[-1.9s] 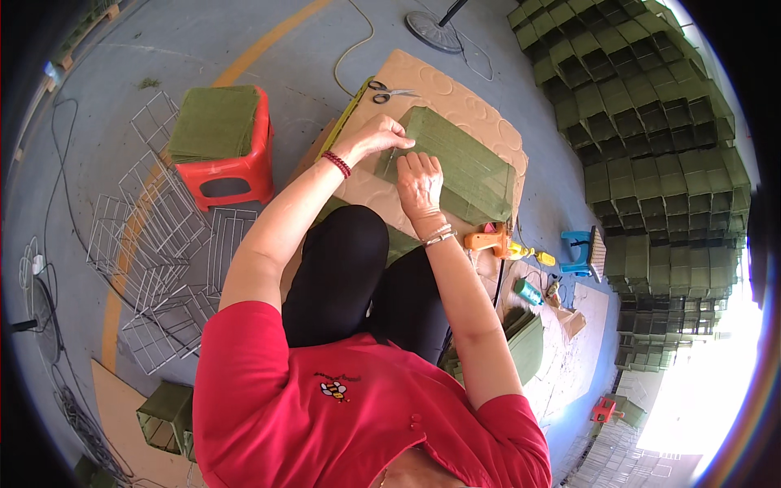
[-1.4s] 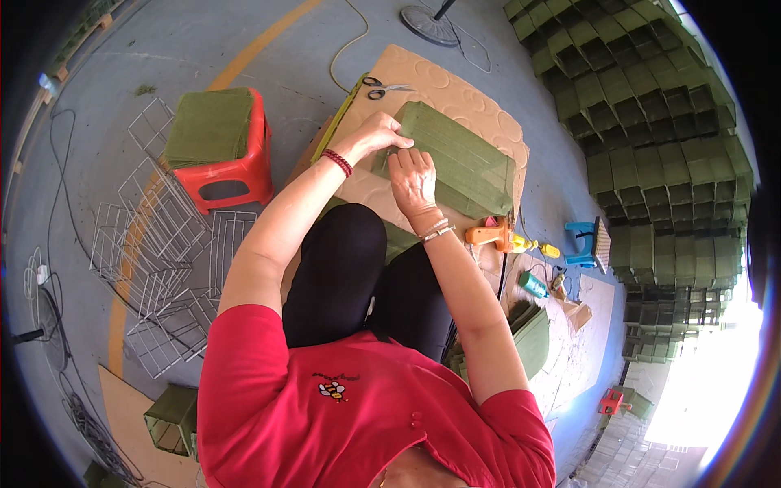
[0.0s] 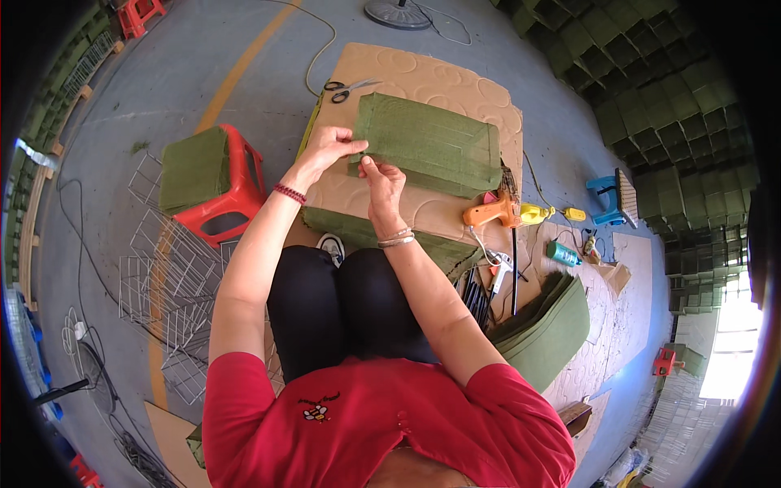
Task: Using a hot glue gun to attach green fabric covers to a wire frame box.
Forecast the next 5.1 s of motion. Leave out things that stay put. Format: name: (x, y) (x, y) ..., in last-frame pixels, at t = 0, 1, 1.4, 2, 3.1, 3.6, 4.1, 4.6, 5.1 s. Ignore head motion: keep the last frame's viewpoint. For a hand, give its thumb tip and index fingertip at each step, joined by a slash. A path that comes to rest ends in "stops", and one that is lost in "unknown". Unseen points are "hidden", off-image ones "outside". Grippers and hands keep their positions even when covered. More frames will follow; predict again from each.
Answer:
left hand: (365, 146)/(360, 150) (357, 157)/(343, 162) (359, 159)/(343, 164) (363, 159)/(360, 156) (362, 159)/(354, 161) (364, 155)/(359, 156) (363, 156)/(356, 161) (359, 168)/(350, 175) (391, 161)/(392, 166)
right hand: (365, 157)/(361, 161) (366, 159)/(362, 164) (377, 158)/(373, 164) (376, 157)/(371, 164) (384, 159)/(379, 167) (392, 162)/(386, 168) (401, 162)/(394, 167) stops

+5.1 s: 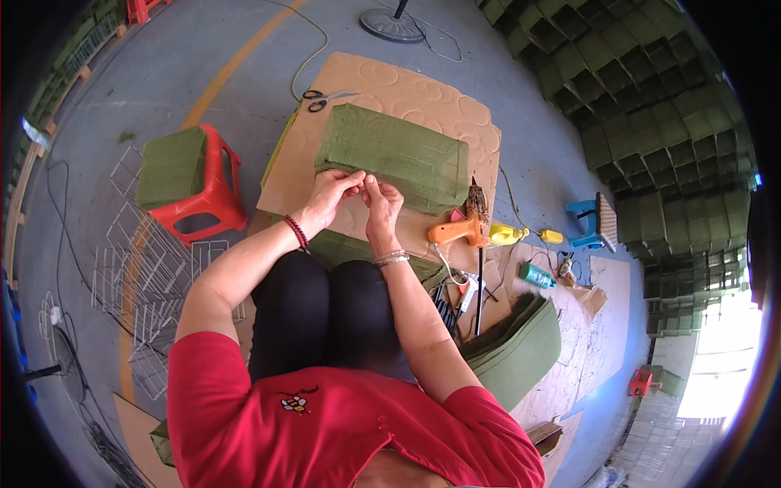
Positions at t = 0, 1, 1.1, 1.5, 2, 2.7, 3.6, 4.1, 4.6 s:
left hand: (358, 173)/(359, 179) (373, 178)/(371, 185) (374, 178)/(371, 186) (372, 180)/(371, 187) (383, 178)/(379, 190) (378, 182)/(391, 138) (396, 186)/(416, 161) (409, 189)/(428, 161) (410, 191)/(429, 162)
right hand: (367, 176)/(362, 185) (393, 181)/(388, 194) (395, 182)/(391, 197) (393, 180)/(386, 190) (412, 185)/(406, 192) (409, 185)/(403, 189) (406, 185)/(400, 190) (418, 190)/(411, 195) (421, 187)/(414, 192)

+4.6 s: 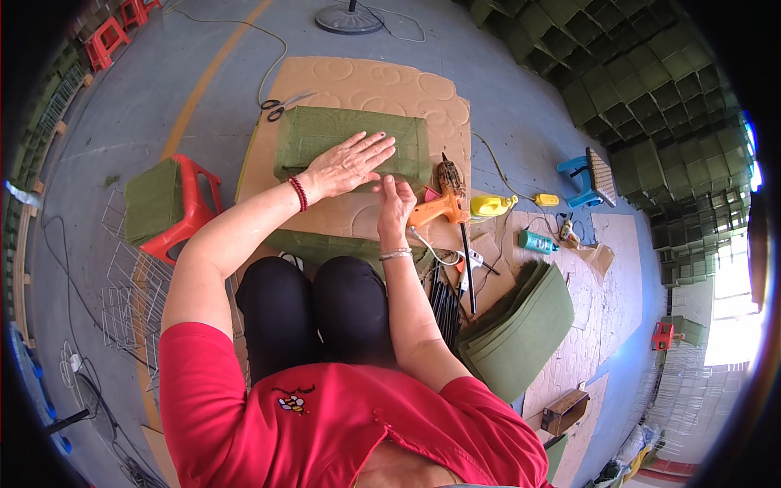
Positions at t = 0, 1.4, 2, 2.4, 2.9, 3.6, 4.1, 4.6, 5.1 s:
left hand: (377, 179)/(391, 146) (393, 183)/(405, 151) (400, 178)/(409, 149) (400, 180)/(408, 149) (400, 178)/(406, 146) (351, 178)/(361, 134) (341, 173)/(353, 139) (337, 167)/(338, 131) (343, 171)/(338, 131)
right hand: (389, 174)/(384, 179) (398, 178)/(392, 182) (410, 179)/(404, 184) (414, 181)/(409, 186) (423, 186)/(419, 187) (367, 169)/(390, 130) (367, 177)/(380, 138) (324, 171)/(346, 130) (372, 171)/(383, 135)

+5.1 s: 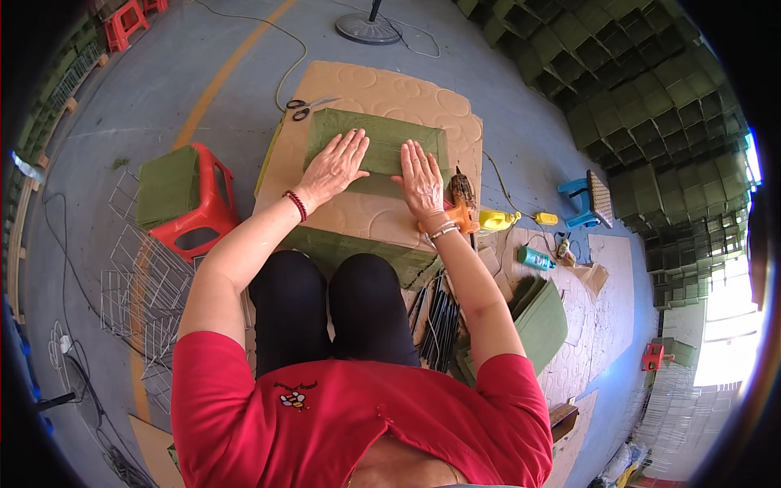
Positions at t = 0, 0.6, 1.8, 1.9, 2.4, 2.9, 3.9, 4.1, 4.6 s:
left hand: (365, 175)/(365, 137) (343, 169)/(347, 140) (346, 171)/(349, 139) (341, 171)/(343, 139) (357, 172)/(353, 139) (382, 186)/(371, 152) (372, 186)/(367, 152) (358, 179)/(349, 144) (344, 166)/(339, 133)
right hand: (392, 179)/(407, 145) (386, 188)/(406, 151) (393, 193)/(414, 160) (393, 193)/(414, 160) (381, 174)/(404, 141) (404, 192)/(421, 157) (407, 198)/(427, 164) (392, 196)/(412, 163) (418, 190)/(431, 181)

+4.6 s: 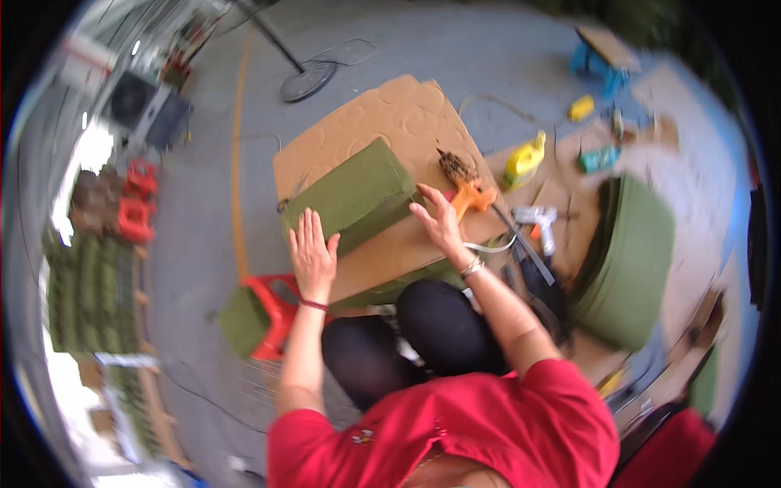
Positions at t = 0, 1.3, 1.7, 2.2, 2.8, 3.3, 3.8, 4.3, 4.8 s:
wire frame box with green fabric cover: (349, 200) (342, 201) (346, 209) (354, 202) (334, 191) (337, 198) (346, 189) (324, 209) (321, 211)
left hand: (336, 234)/(312, 212) (316, 245)/(294, 225) (337, 236)/(316, 216) (309, 229)/(312, 228) (377, 175)/(366, 181) (270, 215)/(286, 186) (306, 211)/(287, 190) (319, 225)/(313, 221) (359, 212)/(342, 206)
right hand: (411, 205)/(419, 186) (407, 219)/(409, 205) (391, 213)/(387, 165) (386, 208)/(381, 177) (391, 206)/(394, 197) (395, 158)/(382, 157) (397, 164)/(389, 134) (371, 184)/(365, 184) (365, 192)/(361, 186)

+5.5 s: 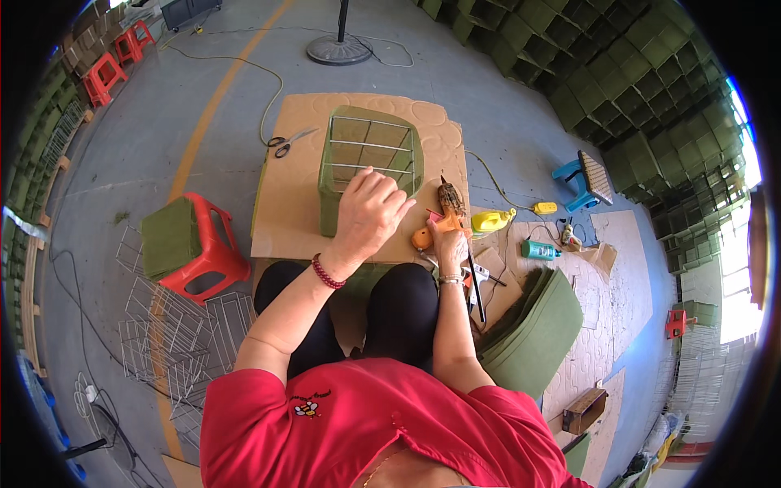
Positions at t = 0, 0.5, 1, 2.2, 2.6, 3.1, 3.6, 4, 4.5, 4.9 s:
wire frame box with green fabric cover: (370, 168) (361, 170) (348, 166) (365, 182) stops
orange hot glue gun: (448, 216) (473, 219) (511, 181) (456, 231) (462, 229) stops
left hand: (408, 204)/(401, 201) (400, 200)/(394, 199) (345, 194)/(345, 180) (339, 242)/(343, 227) unknown
right hand: (426, 223)/(452, 225) (469, 234)/(468, 229) (505, 210)/(493, 184) (453, 250)/(446, 253) (460, 247)/(453, 249) (463, 244)/(459, 248) (460, 249)/(459, 250) (462, 250)/(460, 251) (464, 255)/(465, 252) (458, 255)/(459, 252)

